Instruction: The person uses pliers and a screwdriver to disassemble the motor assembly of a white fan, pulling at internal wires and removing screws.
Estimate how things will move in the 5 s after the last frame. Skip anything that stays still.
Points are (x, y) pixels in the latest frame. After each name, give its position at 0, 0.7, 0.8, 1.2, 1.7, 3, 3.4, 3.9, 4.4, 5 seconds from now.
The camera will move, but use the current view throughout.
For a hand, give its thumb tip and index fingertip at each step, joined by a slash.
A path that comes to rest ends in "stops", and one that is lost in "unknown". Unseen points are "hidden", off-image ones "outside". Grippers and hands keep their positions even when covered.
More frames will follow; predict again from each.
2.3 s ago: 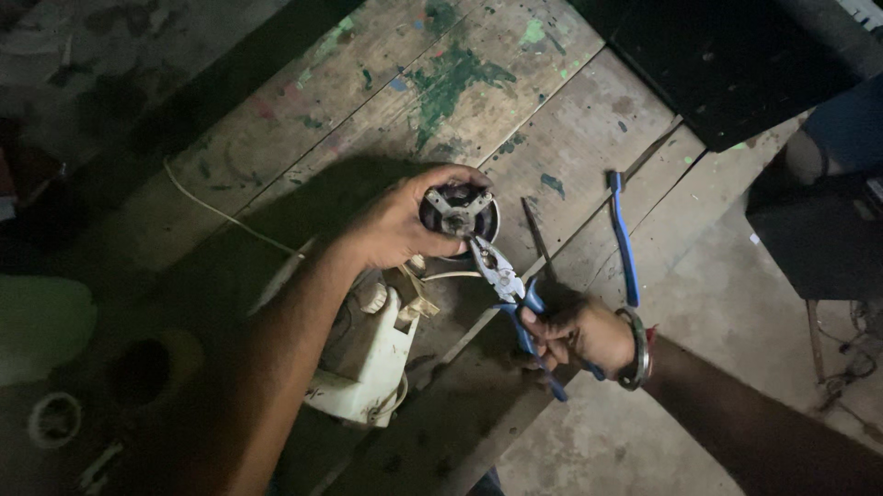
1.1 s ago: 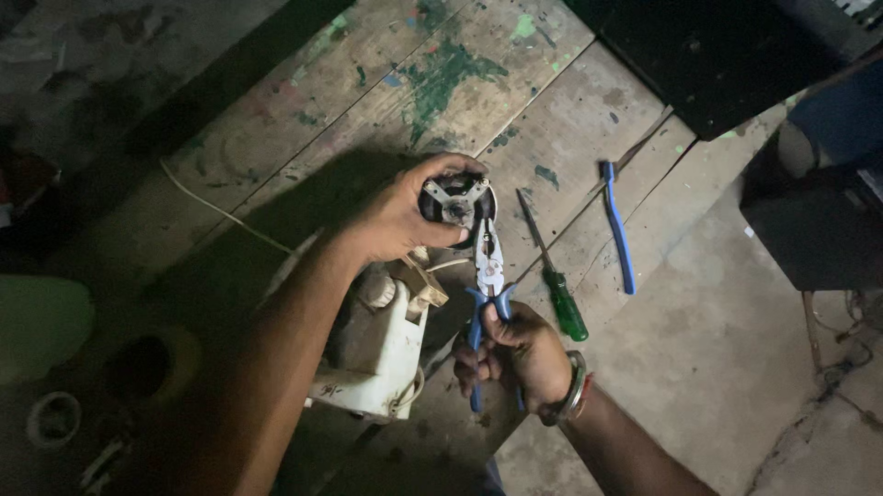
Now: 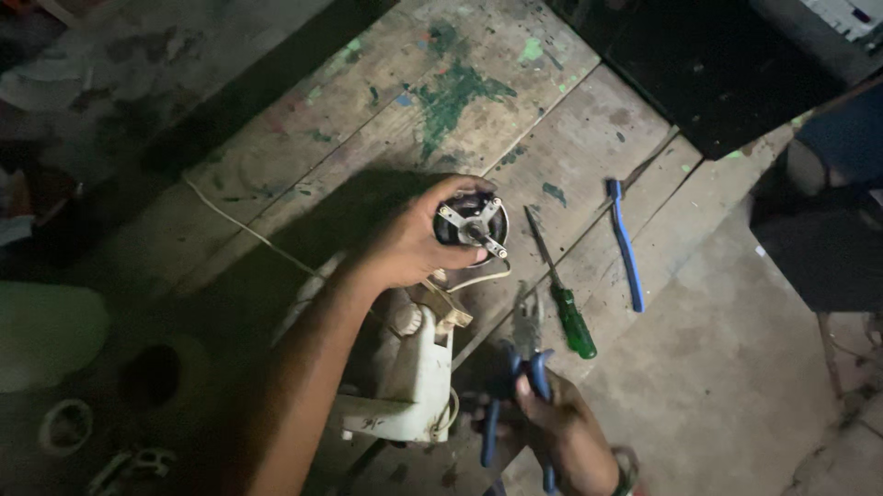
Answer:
blue-handled pliers: (526, 347) (525, 356) (525, 341) (516, 298) (536, 327) (526, 338) (512, 291) (498, 287) (496, 289) (466, 308)
left hand: (478, 258)/(486, 191) (445, 245)/(454, 191) (434, 245)/(437, 202) (431, 283)/(437, 260) (438, 287)/(458, 270) (434, 276)/(438, 176) (434, 225)/(480, 187) (473, 190)/(500, 192) (468, 199)/(497, 200) (471, 206)/(495, 205)
right hand: (518, 378)/(503, 373) (543, 397)/(531, 399) (550, 371)/(535, 377) (553, 320)/(537, 343) (550, 383)/(535, 375) (544, 396)/(531, 388) (548, 322)/(528, 328) (534, 300)/(524, 331) (533, 303)/(542, 338) (490, 346)/(480, 340)

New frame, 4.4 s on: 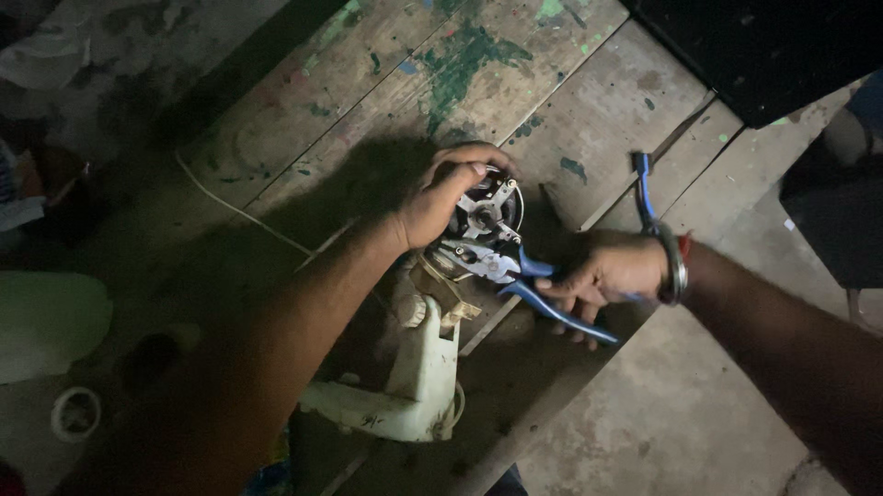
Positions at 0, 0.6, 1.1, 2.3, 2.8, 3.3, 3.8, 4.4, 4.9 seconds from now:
blue-handled pliers: (505, 270) (474, 290) (504, 269) (500, 274) (495, 268) (475, 287) (501, 266) (493, 275) (463, 288)
right hand: (545, 285)/(553, 321) (498, 329)/(488, 323) (548, 283)/(538, 302) (537, 294)/(523, 308) (535, 287)/(545, 313) (494, 317)/(490, 322) (540, 277)/(536, 306) (537, 312)/(545, 322) (479, 326)/(470, 324)

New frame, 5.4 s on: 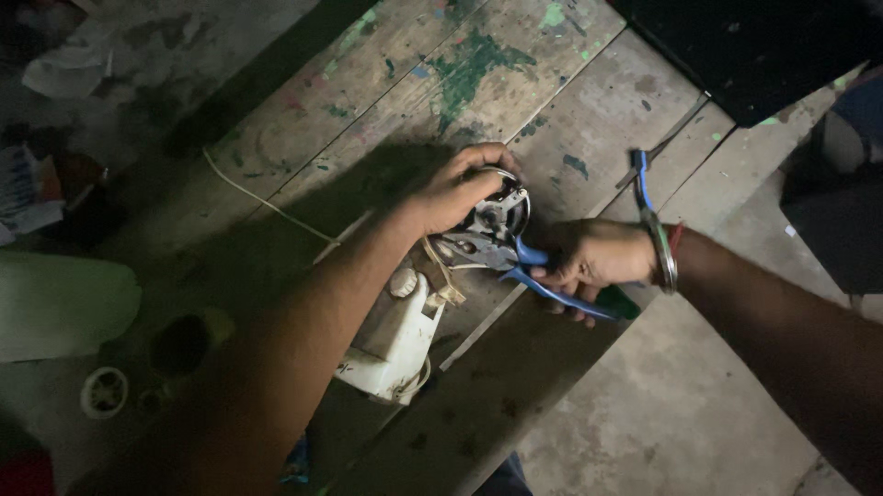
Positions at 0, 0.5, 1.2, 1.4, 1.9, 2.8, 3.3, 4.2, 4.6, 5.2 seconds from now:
blue-handled pliers: (502, 256) (505, 270) (476, 280) (471, 279) (512, 283) (494, 272) (489, 276) (470, 290) (507, 279) (494, 274)
left hand: (500, 183)/(515, 184) (501, 185)/(516, 185) (459, 282)/(481, 164) (448, 317)/(466, 167) (444, 314)/(464, 168) (450, 314)/(465, 170) stops
right hand: (540, 279)/(543, 294) (537, 295)/(528, 300) (489, 310)/(484, 309) (483, 307)/(473, 308) (553, 314)/(532, 323) (517, 294)/(515, 295) (512, 303)/(494, 304) (478, 319)/(470, 318) (540, 295)/(531, 311) (519, 303)/(514, 296)

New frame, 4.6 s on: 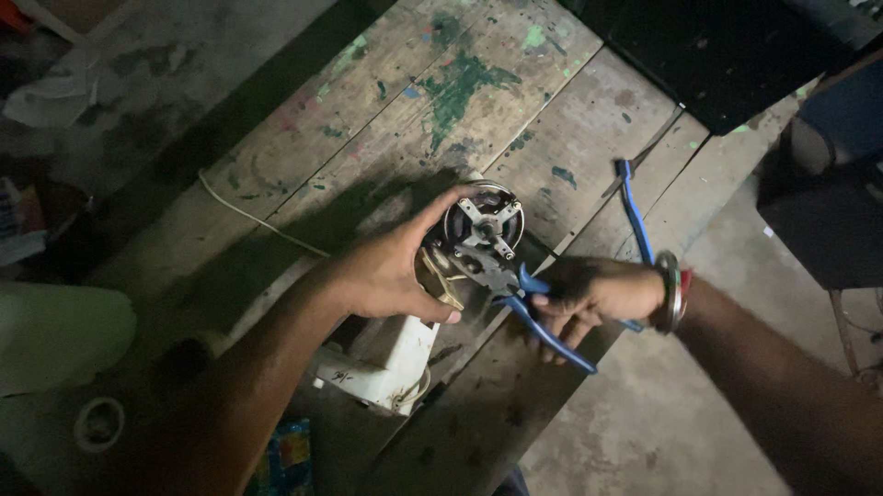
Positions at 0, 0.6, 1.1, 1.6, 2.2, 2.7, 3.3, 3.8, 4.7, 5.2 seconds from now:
blue-handled pliers: (505, 284) (492, 281) (475, 291) (494, 271) (473, 296) (497, 276) (473, 297) (495, 275) (475, 293) (502, 273)
right hand: (538, 298)/(529, 315) (517, 308)/(513, 302) (500, 317)/(481, 330) (532, 286)/(538, 307) (497, 329)/(480, 342) (533, 294)/(534, 317) (481, 333)/(474, 337) (532, 297)/(533, 317) (489, 323)/(489, 332) (535, 291)/(532, 304)

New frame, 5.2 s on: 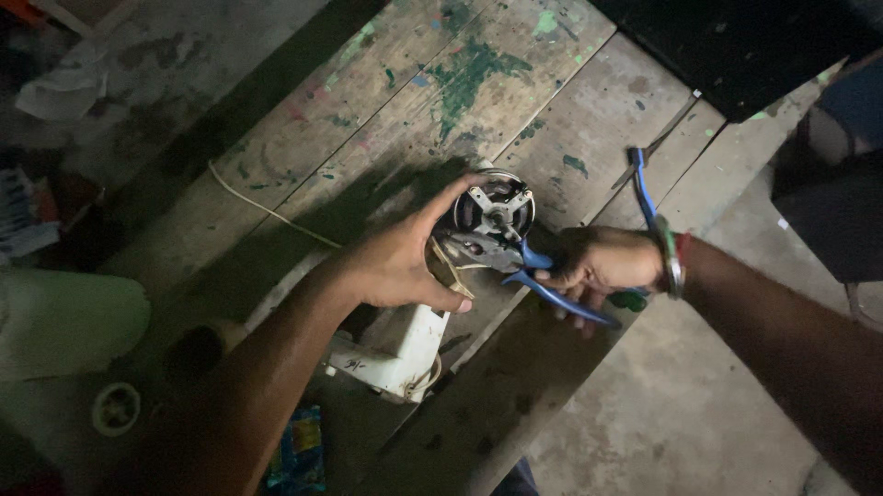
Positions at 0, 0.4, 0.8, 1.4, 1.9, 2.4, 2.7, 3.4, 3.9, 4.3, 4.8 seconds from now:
blue-handled pliers: (509, 260) (504, 270) (497, 273) (498, 304) (602, 278) (555, 323) (546, 288) (552, 287) (543, 300) (589, 344) (632, 224)
fan motor assembly with white stand: (495, 212) (494, 214) (496, 210) (489, 210) (493, 213) (496, 220) (496, 220) (501, 221) (514, 236) (510, 251) (519, 236)
left hand: (466, 312)/(474, 174) (470, 311)/(477, 173) (467, 310)/(477, 173) (458, 308)/(468, 168) (472, 204)/(471, 179) (463, 211)/(477, 191) (456, 233)/(425, 185) (457, 339)/(423, 290) (402, 325)/(394, 259) (374, 256)/(411, 220) (402, 226)/(414, 218)
right hand: (543, 278)/(540, 292) (533, 293)/(536, 312) (516, 297)/(511, 296) (520, 339)/(515, 351) (618, 292)/(597, 294) (554, 373)/(550, 351) (549, 380)/(579, 317) (510, 366)/(548, 309) (563, 356)/(571, 325) (605, 400)/(591, 394) (581, 321)/(593, 291)

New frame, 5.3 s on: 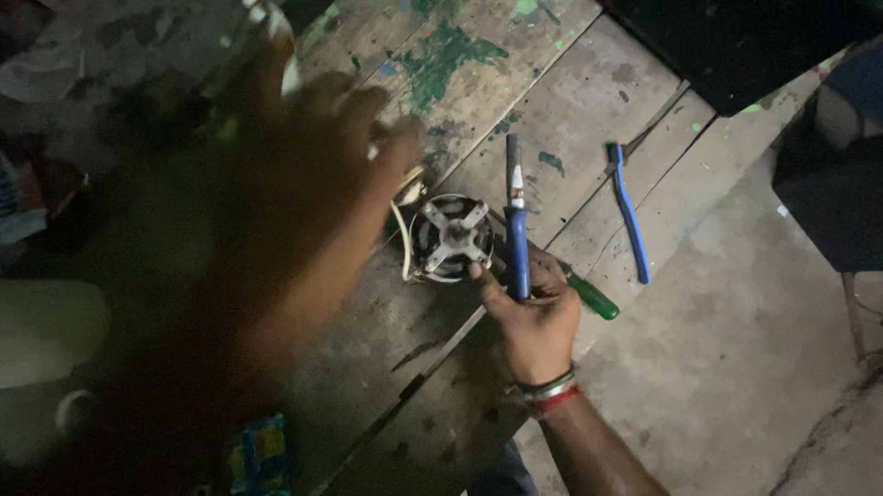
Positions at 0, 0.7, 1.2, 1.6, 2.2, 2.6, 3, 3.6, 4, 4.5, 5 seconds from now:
blue-handled pliers: (516, 204) (502, 250) (508, 302) (509, 311) (518, 280) (519, 274) (515, 263) (518, 280) (515, 284) (507, 284) (490, 266)
fan motor assembly with white stand: (453, 238) (430, 242) (433, 264) (431, 266) (431, 272) (428, 276) (425, 265) (434, 271) (434, 267) (432, 264) (426, 250)
left hand: (389, 138)/(424, 93) (423, 222)/(427, 200) (425, 263)/(411, 206) (423, 264)/(408, 205) (417, 273)/(401, 207) (415, 272)/(402, 208) (409, 260)/(398, 206) (424, 264)/(408, 210) (424, 263)/(403, 209) (422, 259)/(397, 209) (416, 252)/(383, 209)
right hand: (481, 279)/(495, 278) (513, 305)/(504, 322) (575, 360)/(536, 371) (558, 400)/(527, 366) (592, 325)/(562, 281) (586, 289)/(569, 266) (582, 281)/(569, 260) (588, 317)/(601, 307) (560, 320)/(565, 313) (547, 348)/(551, 330) (520, 347)/(518, 301)

